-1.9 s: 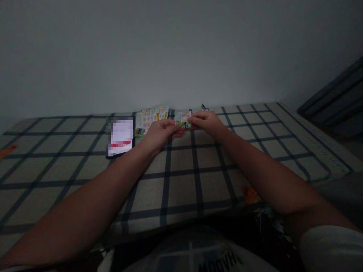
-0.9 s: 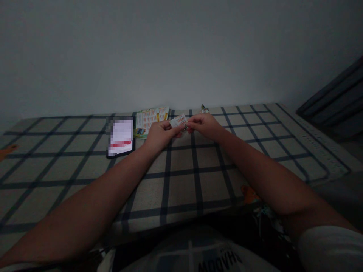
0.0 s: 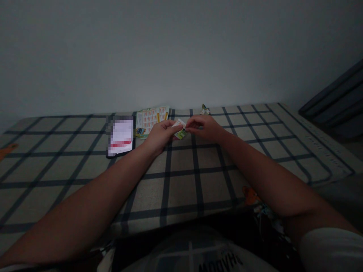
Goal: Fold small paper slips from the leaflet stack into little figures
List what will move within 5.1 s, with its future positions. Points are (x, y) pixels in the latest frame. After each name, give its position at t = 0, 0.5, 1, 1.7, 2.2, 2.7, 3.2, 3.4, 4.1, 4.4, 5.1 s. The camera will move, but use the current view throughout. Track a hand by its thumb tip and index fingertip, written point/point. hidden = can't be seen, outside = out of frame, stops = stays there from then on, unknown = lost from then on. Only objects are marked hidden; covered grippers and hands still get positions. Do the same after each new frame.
small printed paper slip: (180, 128) (180, 131) (186, 125) (184, 122) (183, 123) (183, 125) (184, 127) (183, 127) (184, 128) (184, 128) (182, 125)
left hand: (185, 126)/(181, 128) (184, 124)/(182, 130) (184, 122)/(183, 120) (180, 119)/(179, 120) (184, 123)/(181, 116) (187, 128)/(187, 124) (188, 127)/(186, 127) (187, 128)/(186, 126) (187, 126)/(186, 128) (187, 126)/(185, 129) (183, 121)/(181, 124)
right hand: (184, 132)/(186, 129) (184, 135)/(183, 133) (188, 120)/(190, 126) (189, 119)/(188, 120) (187, 122)/(187, 123) (186, 130)/(183, 127) (185, 129)/(183, 128) (185, 129)/(184, 126) (185, 126)/(184, 121) stops

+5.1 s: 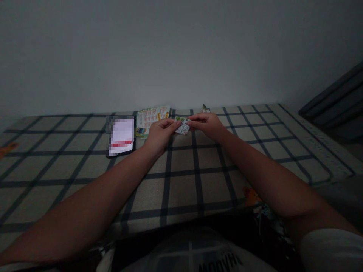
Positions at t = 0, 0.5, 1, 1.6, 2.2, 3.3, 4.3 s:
small printed paper slip: (182, 125) (183, 126) (186, 133) (190, 126) (191, 125) (185, 118) (185, 119)
left hand: (183, 121)/(181, 125) (185, 123)/(182, 125) (185, 127)/(183, 132) (188, 127)/(185, 129) (189, 128)/(186, 131) (183, 121)/(181, 125) (182, 123)/(181, 127)
right hand: (186, 125)/(185, 121) (186, 124)/(187, 124) (187, 127)/(191, 129) (187, 125)/(191, 129) (187, 127)/(190, 129) (184, 127)/(190, 133) (187, 127)/(192, 130)

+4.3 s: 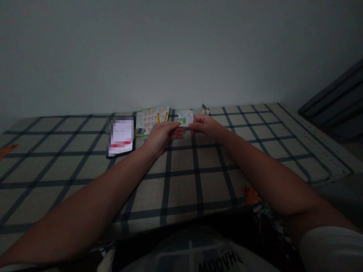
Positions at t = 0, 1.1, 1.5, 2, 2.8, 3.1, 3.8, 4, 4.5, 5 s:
left hand: (181, 123)/(181, 127) (182, 120)/(180, 132) (184, 125)/(179, 132) (182, 121)/(183, 127) (185, 127)/(184, 119) (184, 127)/(184, 118) (182, 125)/(186, 125) (184, 127)/(186, 130) (183, 126)/(186, 125) (186, 127)/(185, 118)
right hand: (187, 127)/(192, 130) (186, 124)/(189, 128) (186, 125)/(190, 130) (187, 122)/(191, 126) (189, 122)/(186, 117) (189, 123)/(188, 120) (188, 125)/(185, 120) (188, 123)/(187, 123) stops

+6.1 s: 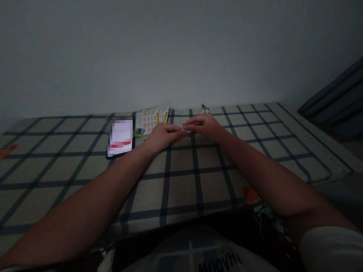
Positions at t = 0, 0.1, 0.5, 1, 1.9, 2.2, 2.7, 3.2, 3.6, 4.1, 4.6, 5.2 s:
small printed paper slip: (185, 131) (184, 125) (184, 126) (184, 126) (185, 125) (183, 123) (180, 121) (180, 128) stops
left hand: (189, 133)/(186, 134) (187, 129)/(184, 130) (186, 129)/(181, 134) (186, 129)/(184, 132) (187, 127)/(186, 130) (185, 125)/(184, 128) (183, 123)/(181, 125) unknown
right hand: (183, 127)/(183, 126) (184, 122)/(185, 123) (183, 128)/(188, 132) (184, 127)/(188, 130) (186, 125)/(188, 128) (184, 125)/(187, 129) (184, 127)/(189, 132) (184, 132)/(192, 134) (184, 132)/(188, 134) stops

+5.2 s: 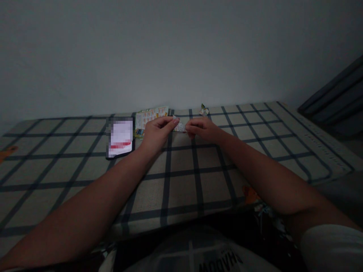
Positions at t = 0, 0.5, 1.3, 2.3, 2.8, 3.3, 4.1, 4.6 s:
left hand: (181, 120)/(178, 123) (181, 121)/(181, 122) (184, 126)/(183, 120) (180, 125)/(179, 115) (185, 125)/(181, 118) (185, 126)/(181, 118) (186, 131)/(180, 137) (184, 128)/(184, 128)
right hand: (184, 129)/(188, 134) (186, 123)/(191, 131) (184, 127)/(184, 125) (187, 124)/(183, 122) (187, 125)/(184, 123) (182, 126)/(186, 129) (183, 125)/(188, 126) (183, 131)/(187, 131)

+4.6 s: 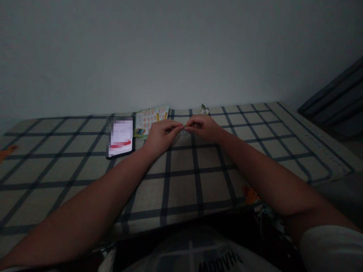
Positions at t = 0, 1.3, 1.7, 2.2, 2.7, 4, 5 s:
small printed paper slip: (184, 130) (183, 118) (184, 123) (183, 129) (182, 132) (179, 122) (180, 124)
left hand: (184, 128)/(184, 128) (182, 126)/(176, 117) (185, 128)/(185, 126) (186, 127)/(182, 131) (185, 130)/(180, 134) (186, 127)/(183, 128) (182, 126)/(179, 133)
right hand: (183, 131)/(187, 131) (189, 115)/(193, 115) (188, 119)/(189, 120) (186, 126)/(187, 122) (186, 137)/(182, 134) (183, 124)/(187, 126) (183, 125)/(187, 129)

